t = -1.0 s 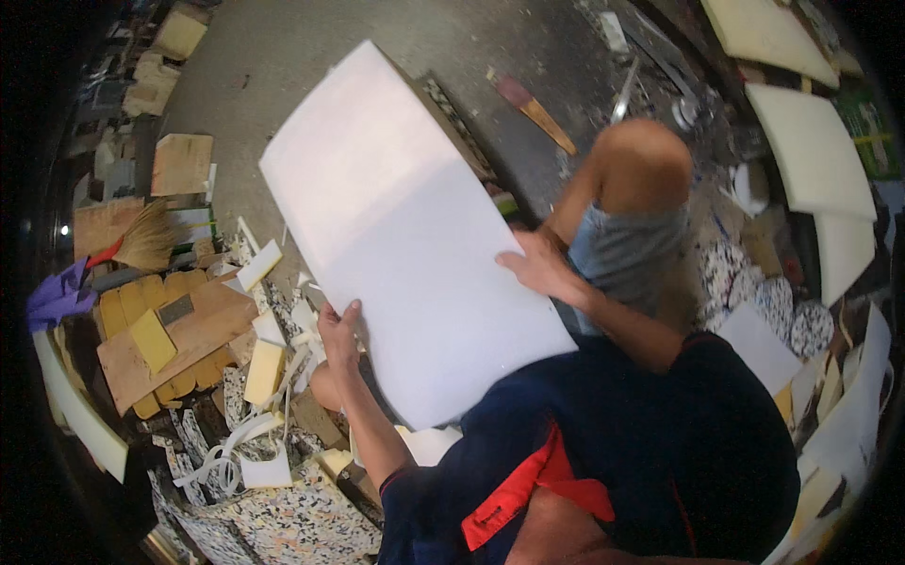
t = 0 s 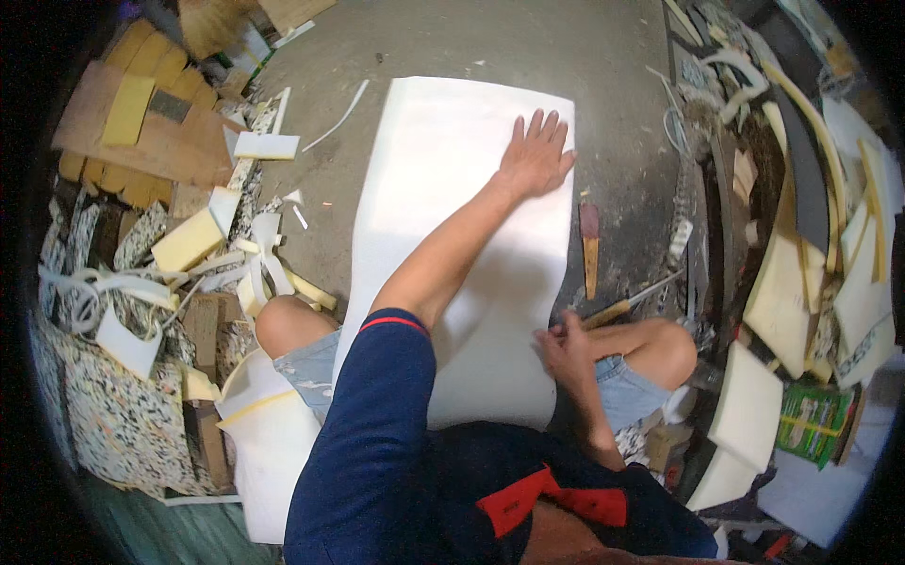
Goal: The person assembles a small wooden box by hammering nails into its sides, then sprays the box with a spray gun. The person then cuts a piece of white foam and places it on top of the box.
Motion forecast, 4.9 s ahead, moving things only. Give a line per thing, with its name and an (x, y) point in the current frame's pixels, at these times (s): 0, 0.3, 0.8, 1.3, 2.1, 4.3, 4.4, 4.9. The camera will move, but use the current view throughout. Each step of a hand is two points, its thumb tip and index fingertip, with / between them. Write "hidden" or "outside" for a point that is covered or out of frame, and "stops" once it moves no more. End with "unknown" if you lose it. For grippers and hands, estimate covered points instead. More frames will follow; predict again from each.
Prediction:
white foam sheet: (464, 247) (460, 252) (475, 245) (467, 257) (455, 246) (471, 166) (487, 150) (486, 139)
small wooden box: hidden hidden hidden hidden hidden (533, 248) (524, 232) (475, 152)
left hand: (569, 154)/(558, 121) (461, 119)/(446, 91) (468, 124)/(453, 93) (433, 129)/(410, 100) (434, 197)/(406, 157) (327, 108)/(366, 126) (334, 112)/(371, 132) (361, 156)/(361, 155)
right hand: (543, 324)/(558, 309) (465, 187)/(498, 145) (536, 98)/(571, 93) (511, 112)/(539, 90) (477, 216)/(508, 175) (617, 125)/(562, 117) (617, 138)/(565, 131) (563, 209)/(561, 214)

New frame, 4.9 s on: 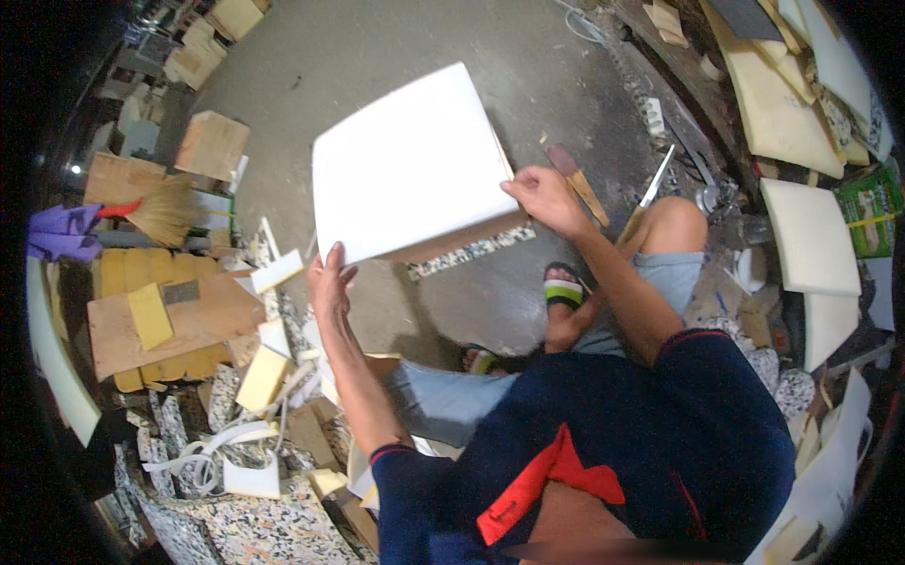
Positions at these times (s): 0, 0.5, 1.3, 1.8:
white foam sheet: (410, 167) (341, 98) (346, 71) (360, 108)
metal spray gun: (714, 202) (714, 202) (716, 193) (678, 133)
left hand: (334, 243)/(337, 240) (241, 157)/(247, 137) (226, 90)/(219, 102) (268, 76)/(246, 70)
right hand: (503, 177)/(512, 179) (551, 190)/(535, 169) (711, 200)/(721, 205) (706, 133)/(699, 133)

